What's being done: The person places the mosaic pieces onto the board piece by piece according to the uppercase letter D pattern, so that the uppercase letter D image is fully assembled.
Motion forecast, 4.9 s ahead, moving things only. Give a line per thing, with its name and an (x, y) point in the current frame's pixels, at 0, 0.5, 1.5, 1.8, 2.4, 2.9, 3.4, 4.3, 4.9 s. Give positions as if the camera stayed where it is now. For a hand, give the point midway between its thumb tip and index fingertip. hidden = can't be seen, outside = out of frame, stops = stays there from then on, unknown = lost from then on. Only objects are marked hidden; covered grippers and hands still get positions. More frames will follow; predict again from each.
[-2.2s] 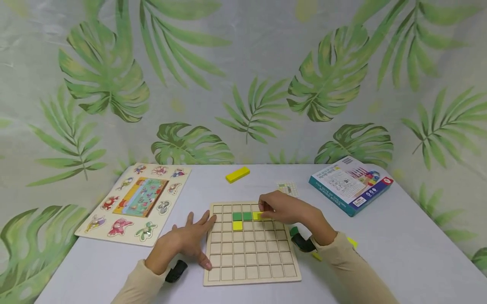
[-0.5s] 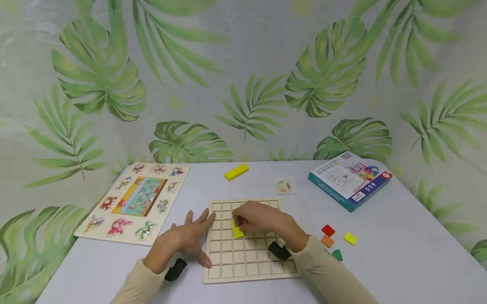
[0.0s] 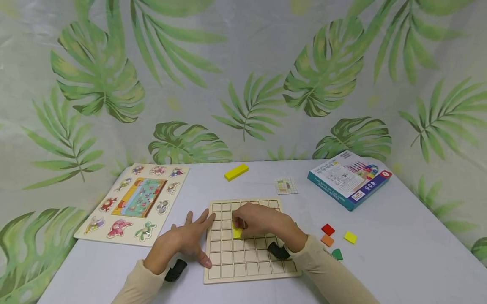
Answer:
yellow square tile: (350, 237) (350, 237) (350, 237) (350, 237) (351, 237) (351, 236) (350, 235) (326, 223) (276, 220)
right hand: (243, 232) (243, 233) (318, 229) (335, 233) (349, 240) (347, 241) (346, 239) (322, 225) (274, 220)

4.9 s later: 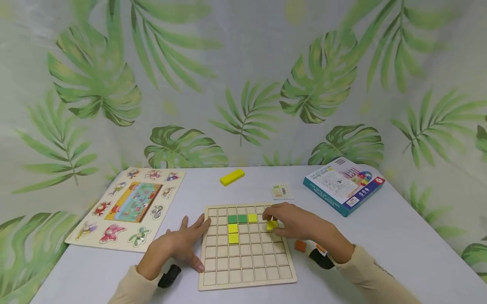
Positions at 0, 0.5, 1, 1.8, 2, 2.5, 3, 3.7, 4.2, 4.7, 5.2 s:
yellow square tile: (272, 225) (246, 227) (237, 240) (234, 248) (234, 249) (234, 243) (235, 240) stops
wooden grid board: (246, 243) (246, 243) (246, 243) (246, 243) (246, 243) (245, 238) (245, 234) stops
right hand: (270, 224) (245, 228) (237, 239) (234, 252) (235, 252) (236, 246) (240, 242) (299, 240) (319, 243) (323, 244) (323, 242)

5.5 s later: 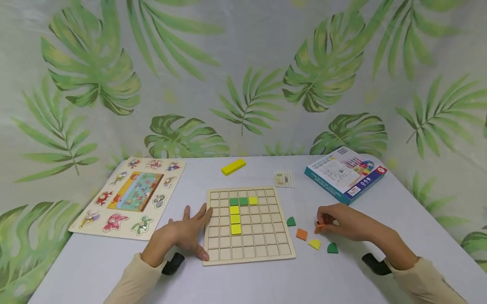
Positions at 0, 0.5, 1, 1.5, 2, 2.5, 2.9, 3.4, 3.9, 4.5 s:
orange square tile: (320, 227) (296, 225) (272, 222) (248, 228) (237, 236) (236, 239) stops
right hand: (321, 228) (299, 221) (275, 220) (252, 225) (241, 232) (241, 234) (243, 235) (243, 237) (244, 238) (264, 232)

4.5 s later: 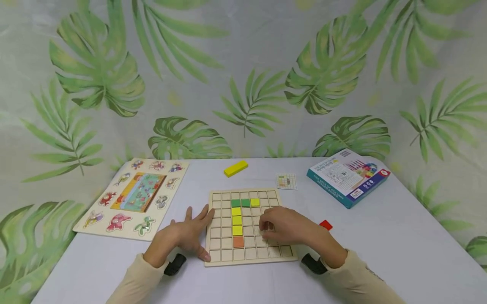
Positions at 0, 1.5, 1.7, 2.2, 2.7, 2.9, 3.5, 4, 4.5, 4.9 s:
orange square tile: hidden (303, 236) (303, 237) (303, 236) (302, 236) (302, 235) (293, 232) (273, 231) (257, 237) (254, 240)
right hand: (266, 233) (303, 236) (303, 237) (303, 237) (303, 236) (303, 235) (293, 232) (275, 232) (260, 237) (255, 241)

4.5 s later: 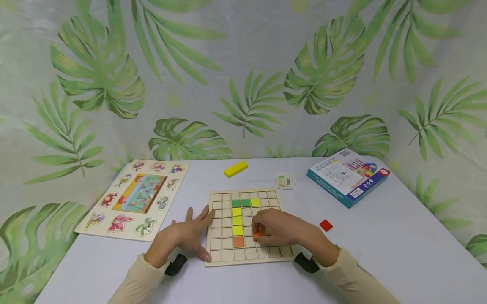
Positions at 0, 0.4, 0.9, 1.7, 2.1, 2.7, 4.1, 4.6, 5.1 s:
yellow quarter-circle tile: (317, 247) (317, 247) (317, 247) (317, 247) (317, 247) (317, 247) (312, 241) (291, 228) (272, 228)
right hand: (260, 236) (255, 241) (254, 241) (253, 241) (253, 241) (282, 239) (310, 243) (290, 230) (275, 226)

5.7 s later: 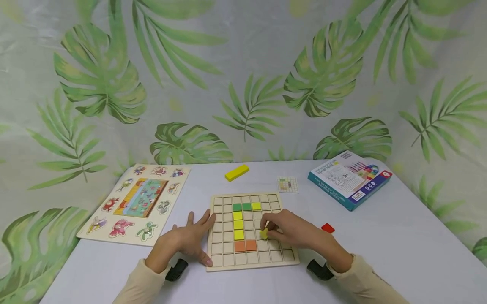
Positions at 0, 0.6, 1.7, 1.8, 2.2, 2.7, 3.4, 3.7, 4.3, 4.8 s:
yellow quarter-circle tile: (265, 234) (262, 244) stops
green quarter-circle tile: (337, 253) (337, 253) (337, 253) (337, 253) hidden hidden (338, 254) (336, 252) (316, 236) (295, 229)
right hand: (267, 232) (266, 241) (263, 243) (262, 244) (275, 239) (315, 248) (337, 258) (334, 256) (316, 240) (297, 234)

